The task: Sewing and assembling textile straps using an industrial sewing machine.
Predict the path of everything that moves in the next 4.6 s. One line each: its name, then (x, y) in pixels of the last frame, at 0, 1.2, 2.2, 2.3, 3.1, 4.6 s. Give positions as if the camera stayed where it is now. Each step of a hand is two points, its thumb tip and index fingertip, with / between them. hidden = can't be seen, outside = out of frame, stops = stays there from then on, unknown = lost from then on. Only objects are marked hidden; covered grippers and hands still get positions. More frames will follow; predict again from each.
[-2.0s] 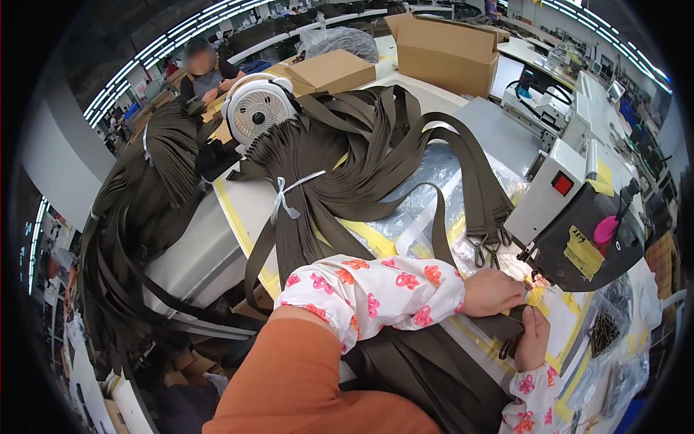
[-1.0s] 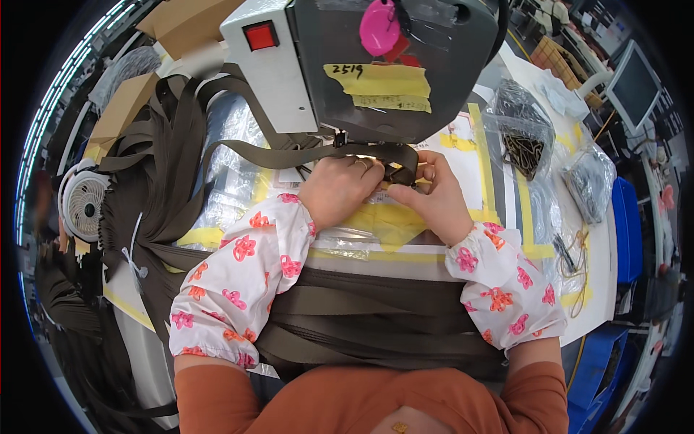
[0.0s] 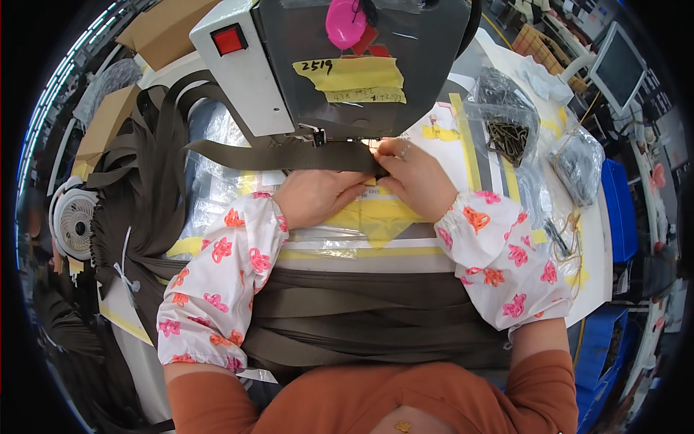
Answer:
olive webbing strap: (293, 157) (260, 149) (248, 144) (248, 143) (247, 128) (238, 128)
left hand: (359, 190)/(366, 175) (343, 186)/(365, 174) (347, 179)/(362, 169) (347, 177)/(362, 168) (352, 162)/(359, 152) (339, 165)/(354, 155)
right hand: (383, 181)/(381, 163) (392, 187)/(382, 172) (404, 182)/(387, 168) (404, 181)/(387, 167) (402, 171)/(383, 152) (397, 170)/(382, 158)

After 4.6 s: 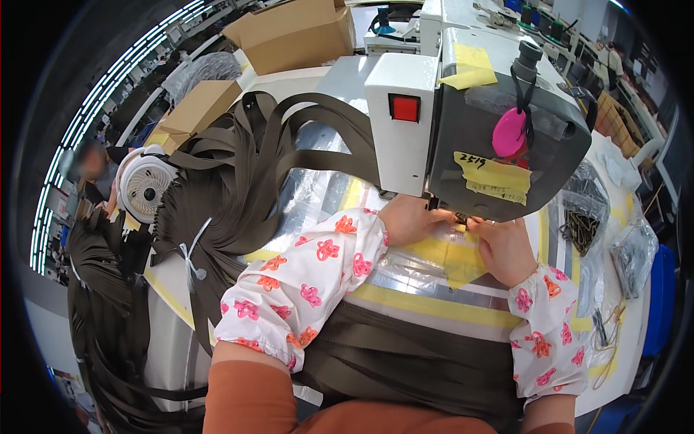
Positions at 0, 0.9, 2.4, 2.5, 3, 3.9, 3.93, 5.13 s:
olive webbing strap: (347, 164) (377, 199) hidden hidden hidden hidden hidden hidden
olive webbing strap: hidden hidden (419, 325) (417, 329) (421, 262) (368, 233) stops
dark metal strap buckle: hidden hidden hidden hidden hidden (559, 228) (560, 226) (495, 251)
left hand: (433, 225)/(448, 218) (301, 185)/(304, 171) (385, 315)/(381, 301) (387, 323)/(383, 313) (355, 213)/(335, 218) (465, 293)/(455, 286) (467, 293)/(456, 286) (477, 278)/(456, 275)
right hand: (483, 242)/(472, 227) (473, 250)/(473, 243) (446, 341)/(456, 326) (442, 346)/(456, 329) (476, 304)/(485, 303) (564, 231)/(562, 222) (566, 230)/(562, 221) (503, 245)/(503, 244)

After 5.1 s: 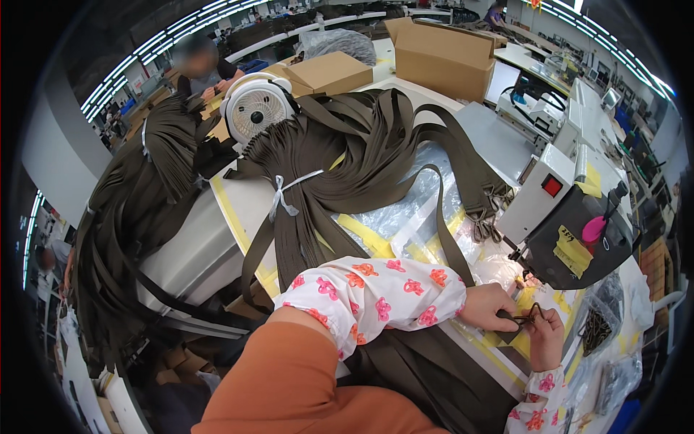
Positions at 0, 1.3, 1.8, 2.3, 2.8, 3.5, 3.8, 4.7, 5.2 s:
olive webbing strap: (451, 250) (450, 249) (459, 259) (462, 258) (453, 268) (456, 261) (463, 257) (500, 257) (501, 258)
dark metal strap buckle: (529, 316) (516, 326) (510, 347) (502, 345) (503, 346) (500, 343) (497, 342) (529, 309) (532, 308)
left hand: (512, 328)/(496, 319) (508, 320)/(506, 311) (510, 314)/(515, 304) (508, 306)/(506, 303) (496, 325)/(511, 311) (508, 314)/(498, 315) (512, 320)/(516, 314) (498, 295)/(514, 288) (502, 300)/(511, 293)
right hand: (537, 314)/(537, 314) (513, 322)/(519, 319) (526, 315)/(506, 322) (512, 315)/(498, 324) (519, 313)/(504, 320) (514, 317)/(508, 324) (518, 309)/(509, 316) (515, 300)/(527, 290) (516, 305)/(527, 293)

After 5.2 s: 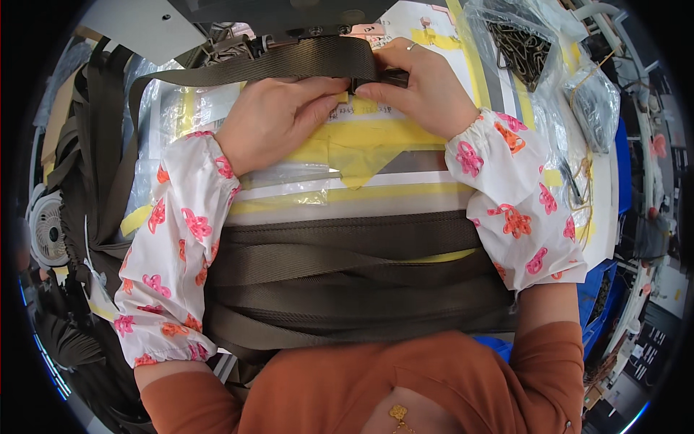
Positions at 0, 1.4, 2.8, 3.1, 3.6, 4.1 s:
olive webbing strap: (276, 63) (210, 85) (198, 73) (200, 73) (205, 82) (207, 85)
left hand: (331, 107)/(340, 85) (319, 106)/(336, 89) (302, 70)/(318, 62) (306, 71)/(321, 62) (306, 98)/(321, 84) (314, 107)/(316, 97)
right hand: (367, 91)/(369, 65) (369, 101)/(354, 83) (374, 71)/(361, 68) (375, 72)/(357, 66) (374, 97)/(353, 78) (376, 103)/(356, 87)

